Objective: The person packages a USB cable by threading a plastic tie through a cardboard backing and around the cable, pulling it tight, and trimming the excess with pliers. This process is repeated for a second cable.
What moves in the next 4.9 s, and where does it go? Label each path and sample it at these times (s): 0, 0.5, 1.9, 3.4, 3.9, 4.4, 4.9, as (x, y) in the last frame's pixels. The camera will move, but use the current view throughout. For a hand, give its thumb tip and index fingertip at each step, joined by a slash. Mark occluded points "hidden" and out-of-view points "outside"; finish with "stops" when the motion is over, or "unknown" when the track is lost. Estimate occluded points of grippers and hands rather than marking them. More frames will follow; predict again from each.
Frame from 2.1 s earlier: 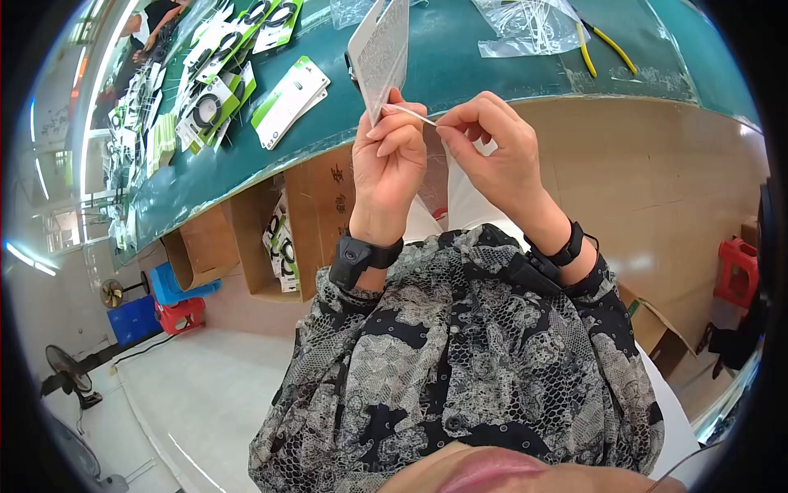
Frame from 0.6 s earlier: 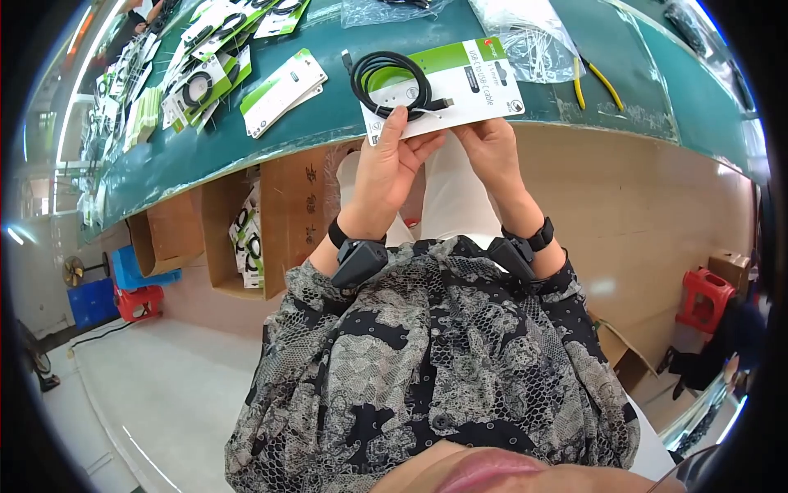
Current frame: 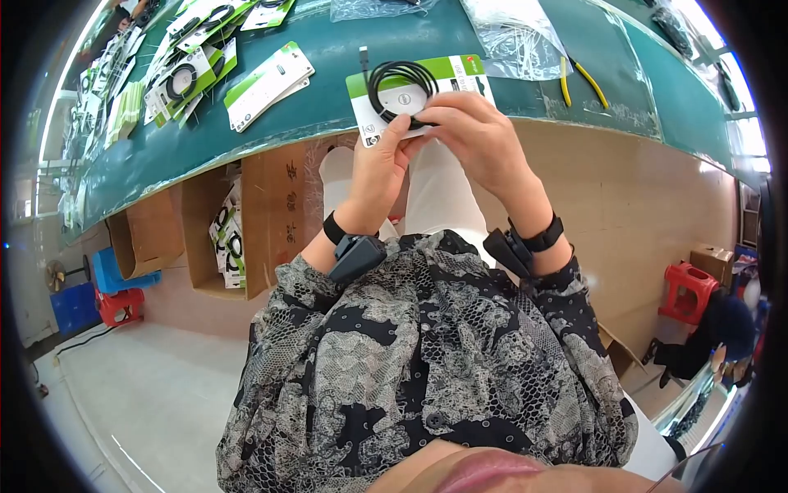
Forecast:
green and white backing card: (419, 96) (423, 103) (474, 161) (438, 124) (405, 80) stops
coiled black USB cable: (401, 91) (417, 100) (499, 184) (469, 133) (418, 85) (415, 87) (421, 90)
left hand: (402, 117)/(406, 101) (411, 126)/(412, 109) (447, 181)/(446, 156) (419, 151)/(423, 125) (402, 119)/(393, 102) (402, 114)/(395, 99) (405, 119)/(398, 108)
right hand: (456, 118)/(453, 108) (451, 137)/(444, 130) (470, 177)/(473, 166) (468, 164)/(473, 147) (446, 116)/(447, 108) stops

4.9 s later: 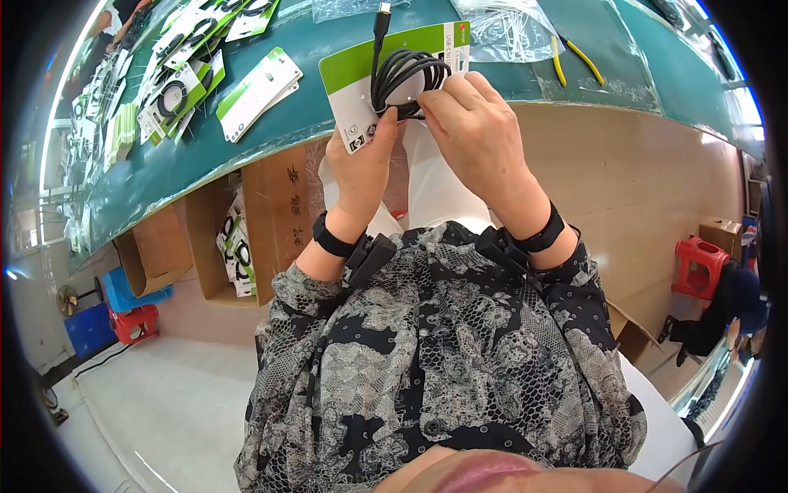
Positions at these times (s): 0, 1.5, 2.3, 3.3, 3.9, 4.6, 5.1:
green and white backing card: (394, 79) (418, 95) (399, 113) (410, 117) (431, 142) (425, 158) (439, 176)
coiled black USB cable: (408, 83) (403, 93) (419, 108) (411, 126) (428, 149) (424, 163) (441, 179)
white plastic zip tie: (415, 105) (423, 125) (420, 134) (434, 137) hidden hidden hidden
left hand: (394, 115)/(386, 103) (390, 126)/(399, 106) (375, 139)/(390, 126) (396, 146)/(411, 130) (384, 154)/(389, 141) (412, 148)/(404, 129) (429, 180)/(434, 158)
right hand: (433, 109)/(430, 99) (433, 119)/(428, 102) (441, 133)/(450, 86) (463, 134)/(456, 123) (445, 147)/(450, 139) (441, 162)/(450, 150) (455, 162)/(448, 142)

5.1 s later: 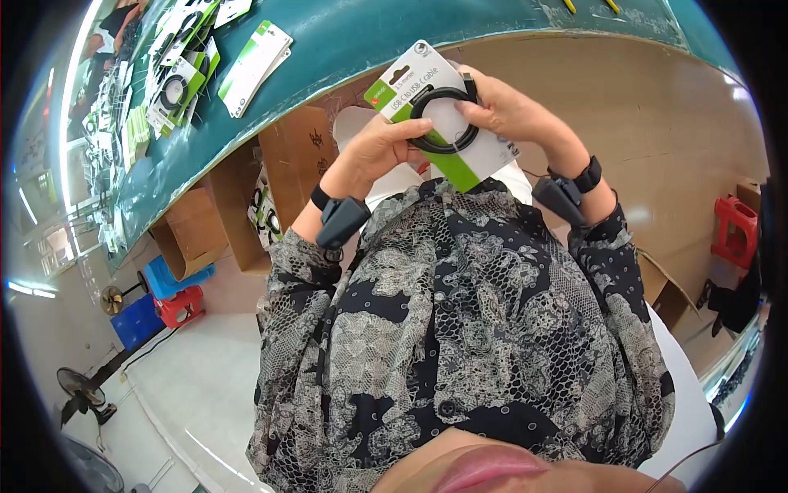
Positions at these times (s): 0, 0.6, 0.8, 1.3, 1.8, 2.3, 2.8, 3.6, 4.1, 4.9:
green and white backing card: (441, 116) (438, 82) (431, 81) (426, 79) (433, 79) (430, 81) (426, 84) (432, 88) (426, 97) (418, 96)
coiled black USB cable: (443, 120) (438, 82) (434, 81) (431, 82) (434, 80) (446, 84) (446, 83) (446, 84) (444, 95) (432, 95)
left hand: (427, 121)/(434, 98) (413, 86)/(420, 75) (408, 89)/(415, 77) (396, 82)/(406, 68) (403, 86)/(417, 74) unknown
right hand: (457, 99)/(447, 79) (451, 126)/(440, 108) (454, 126)/(440, 115) (463, 142)/(460, 133) (452, 120)/(455, 116) (465, 109)/(454, 102) (461, 112)/(446, 103) (479, 69)/(477, 49) (462, 82)/(448, 65) (443, 126)/(435, 116)

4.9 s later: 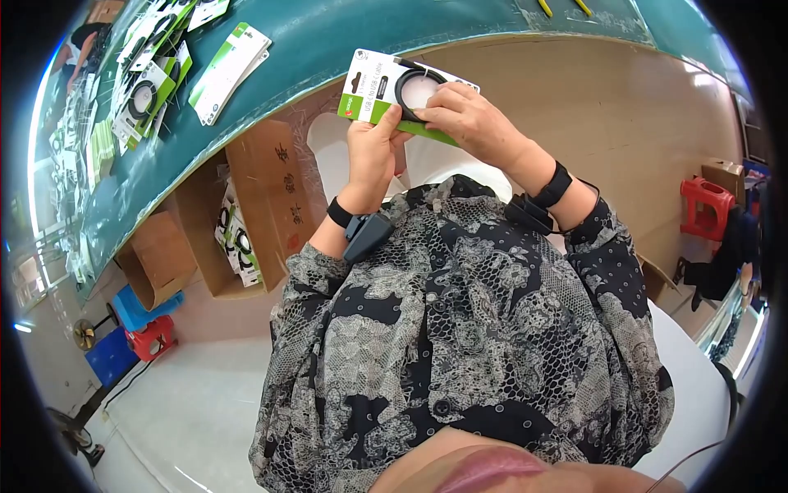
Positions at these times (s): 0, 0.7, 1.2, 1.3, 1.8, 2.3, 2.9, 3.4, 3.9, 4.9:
green and white backing card: (406, 96) (383, 78) (398, 63) (399, 65) (397, 46) (402, 24) (416, 28) (424, 32) (290, 67) (286, 85)
coiled black USB cable: (421, 95) (398, 77) (412, 62) (412, 63) (404, 40) (377, 32) (387, 37) (396, 43) hidden hidden
white plastic zip tie: hidden (395, 52) (411, 37) (407, 38) (396, 15) (394, 4) (406, 10) (415, 15) (355, 26) (355, 32)
white plastic zip tie: hidden hidden hidden hidden (508, 1) (433, 83) (427, 79) (422, 80) (394, 91) (388, 105)
left hand: (394, 105)/(399, 99) (374, 95)/(374, 86) (377, 74)/(376, 67) (382, 83)/(380, 79) (374, 59)/(371, 55) (341, 62)/(365, 61) (349, 64)/(376, 61) (355, 69)/(388, 66) (316, 80)/(327, 78) (314, 89)/(323, 91)
right hand: (433, 125)/(426, 114) (443, 52)/(442, 37) outside outside outside/(511, 2) (476, 94)/(475, 91) (460, 83)/(457, 80) (454, 83)/(451, 80) (467, 81)/(465, 75) (456, 91)/(457, 88)

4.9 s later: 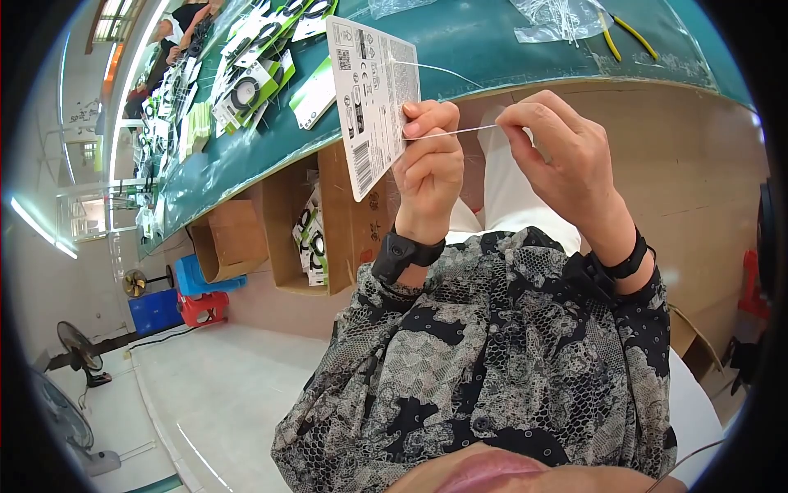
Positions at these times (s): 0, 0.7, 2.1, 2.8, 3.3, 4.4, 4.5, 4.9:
green and white backing card: (374, 105) (491, 81) (524, 159) (532, 183) (527, 187) (439, 77) (437, 79) (439, 84)
coiled black USB cable: hidden (486, 79) hidden hidden hidden (461, 76) (464, 78) (470, 81)
white plastic zip tie: (433, 68) (469, 46) (509, 91) (525, 104) (511, 96) (438, 43) (443, 46) (460, 53)
white plastic zip tie: (456, 132) (457, 131) (475, 100) hidden hidden (481, 113) stops
left hand: (398, 112)/(404, 114) (454, 105)/(475, 95) (485, 150)/(493, 130) (498, 174)/(506, 150) (498, 178)/(498, 149) (449, 116)/(423, 90) (449, 120)/(424, 95) (453, 121)/(433, 104)
right hand: (514, 125)/(514, 123) (507, 119)/(505, 113) (509, 169)/(506, 144) (518, 187)/(514, 158) (545, 170)/(552, 162) (514, 133)/(508, 126) stops

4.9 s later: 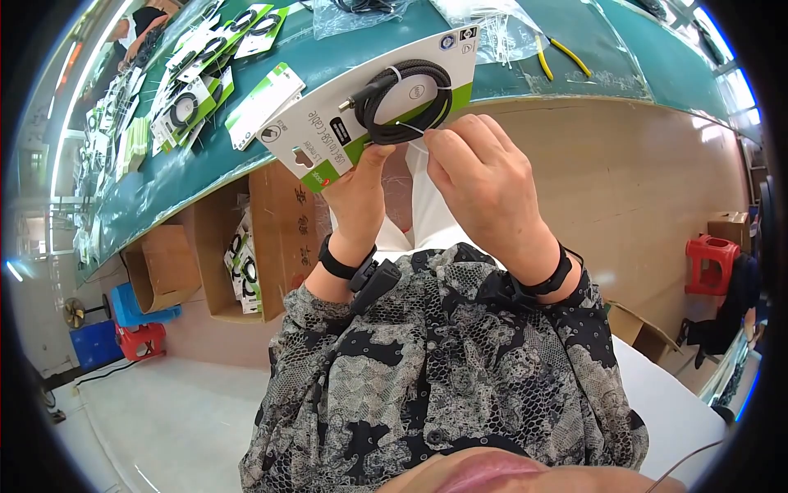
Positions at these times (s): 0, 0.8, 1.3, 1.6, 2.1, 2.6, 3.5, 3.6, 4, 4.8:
green and white backing card: (374, 104) (381, 109) (415, 128) (415, 129) (412, 136) (415, 145) (413, 159) (413, 159) (409, 159) (410, 133)
coiled black USB cable: (404, 101) (393, 108) (420, 124) (422, 122) (421, 128) (425, 138) (424, 157) (422, 158) (419, 160) (424, 146)
white plastic zip tie: (396, 74) (372, 74) (407, 91) (411, 94) (411, 102) (417, 112) (424, 130) (426, 131) (427, 134) (445, 134)
white plastic zip tie: (412, 128) (397, 148) (418, 156) (419, 147) (422, 150) (421, 164) (412, 183) (407, 183) (403, 182) (406, 160)
left hand: (385, 140)/(367, 123) (369, 146)/(366, 122) (389, 156)/(398, 137) (388, 146)/(401, 131) (403, 149)/(408, 134) (394, 163)/(406, 152) (389, 168)/(396, 160) (384, 165)/(390, 156) (379, 156)/(385, 149) (405, 177)/(398, 163)
right hand: (443, 154)/(437, 143) (465, 111)/(462, 91) (422, 141)/(423, 125) (442, 149)/(439, 152) (433, 156)/(424, 141) (418, 173)/(424, 147) (434, 186)/(419, 173) (432, 183)/(416, 167) (416, 185)/(407, 162) (438, 153)/(440, 141)

